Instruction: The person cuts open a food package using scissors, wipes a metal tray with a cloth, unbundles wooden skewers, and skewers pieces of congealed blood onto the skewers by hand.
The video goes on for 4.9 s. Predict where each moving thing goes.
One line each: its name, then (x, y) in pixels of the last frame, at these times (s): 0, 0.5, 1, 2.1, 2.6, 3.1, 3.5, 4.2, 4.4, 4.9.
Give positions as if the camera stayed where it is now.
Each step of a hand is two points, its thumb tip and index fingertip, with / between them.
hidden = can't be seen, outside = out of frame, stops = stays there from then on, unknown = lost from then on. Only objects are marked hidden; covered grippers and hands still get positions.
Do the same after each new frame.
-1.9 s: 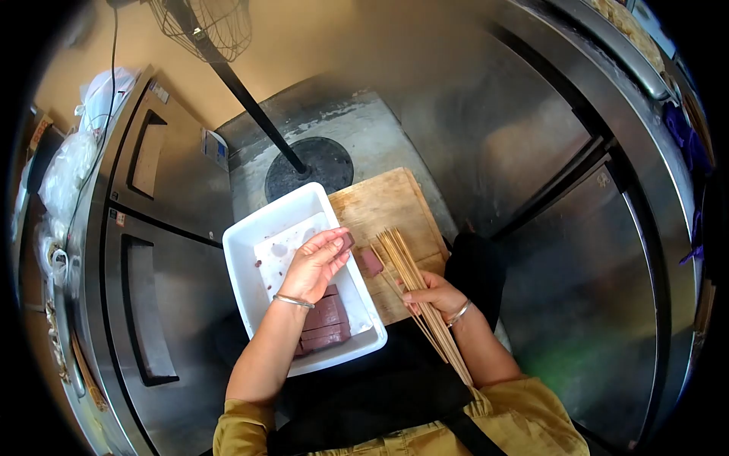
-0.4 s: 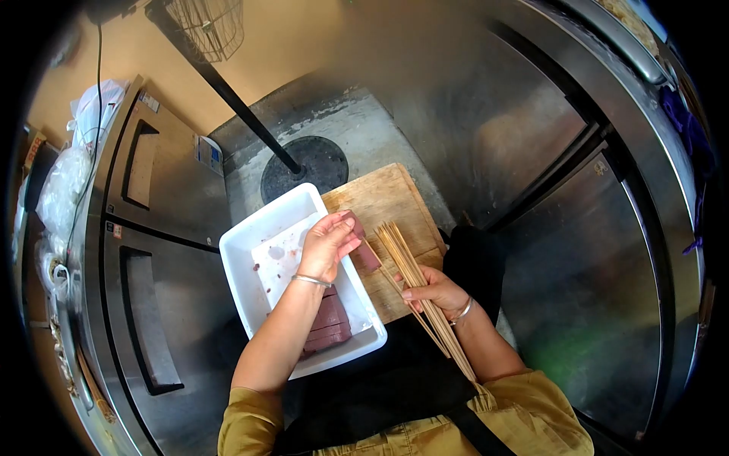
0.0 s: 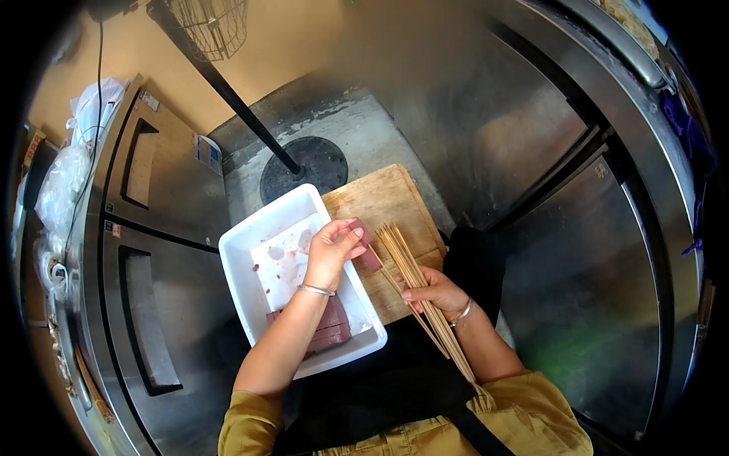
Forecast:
piece of congealed blood: (359, 231) (372, 244) (369, 258) (367, 260) (371, 259) (374, 255) (377, 258) (379, 261) (380, 262) hidden
piece of congealed blood: hidden hidden (295, 301) (294, 299) (297, 254) (351, 230) (357, 231) (360, 233) (363, 237) (375, 249)
left hand: (360, 231)/(359, 222) (374, 242)/(370, 230) (296, 292)/(294, 285) (294, 296)/(297, 282) (284, 247)/(292, 243) (346, 220)/(346, 217) (351, 220)/(351, 217) (361, 231)/(358, 220) (365, 236)/(361, 223) (377, 247)/(373, 236)

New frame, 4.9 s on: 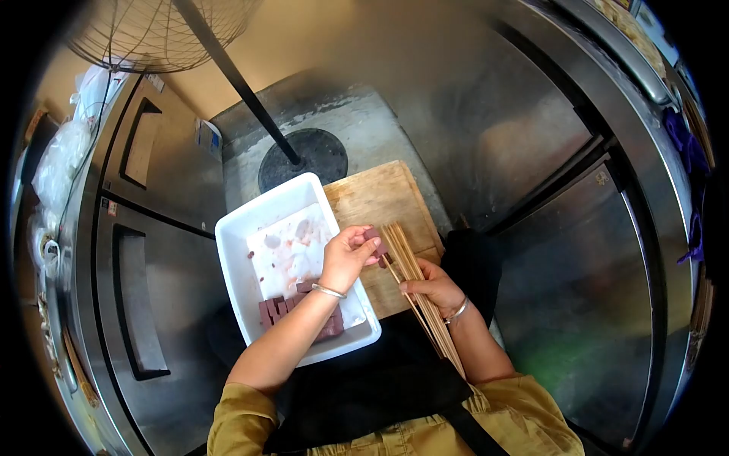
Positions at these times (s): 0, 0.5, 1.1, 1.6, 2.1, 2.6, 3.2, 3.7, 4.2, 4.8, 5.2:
piece of congealed blood: (375, 242) (373, 248) (372, 248) (368, 254) (369, 255) (369, 255) (375, 252) (387, 252) (386, 253) hidden hidden
piece of congealed blood: hidden (304, 286) (304, 286) (301, 282) (294, 282) (294, 282) (331, 234) (361, 225) (366, 229) (379, 244) (377, 247)
left hand: (377, 240)/(374, 229) (295, 259)/(294, 252) (300, 293)/(307, 279) (302, 288)/(307, 276) (294, 287)/(296, 274) (298, 282)/(304, 278) (320, 226)/(325, 222) (356, 215)/(356, 212) (366, 225)/(364, 214) (378, 244)/(373, 229) (308, 281)/(307, 267)

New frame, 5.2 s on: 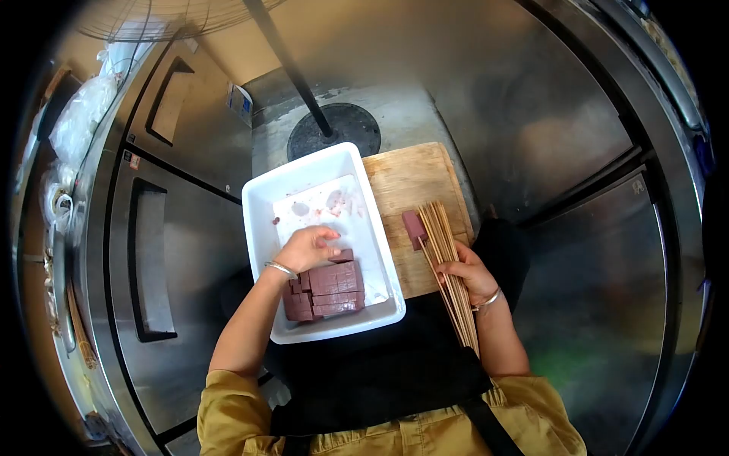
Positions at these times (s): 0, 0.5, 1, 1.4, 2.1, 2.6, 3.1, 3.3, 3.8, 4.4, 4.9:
piece of congealed blood: (338, 256) (337, 251) (333, 255) (327, 256) (383, 206) (393, 204) (401, 211) (406, 216) (415, 224) (411, 225) (407, 227)
left hand: (337, 252)/(336, 238) (335, 257)/(341, 244) (335, 258)/(344, 249) (328, 248)/(330, 232) (380, 193)/(381, 192) (393, 188)/(391, 191) (403, 198)/(402, 194) (408, 202)/(408, 195) (416, 213)/(417, 206) (341, 253)/(333, 240) (335, 253)/(337, 247)
right hand: (440, 267)/(436, 249) (438, 268)/(432, 251) (438, 269)/(432, 251) (427, 274)/(428, 255) (439, 271)/(434, 251) (436, 273)/(431, 253) stops

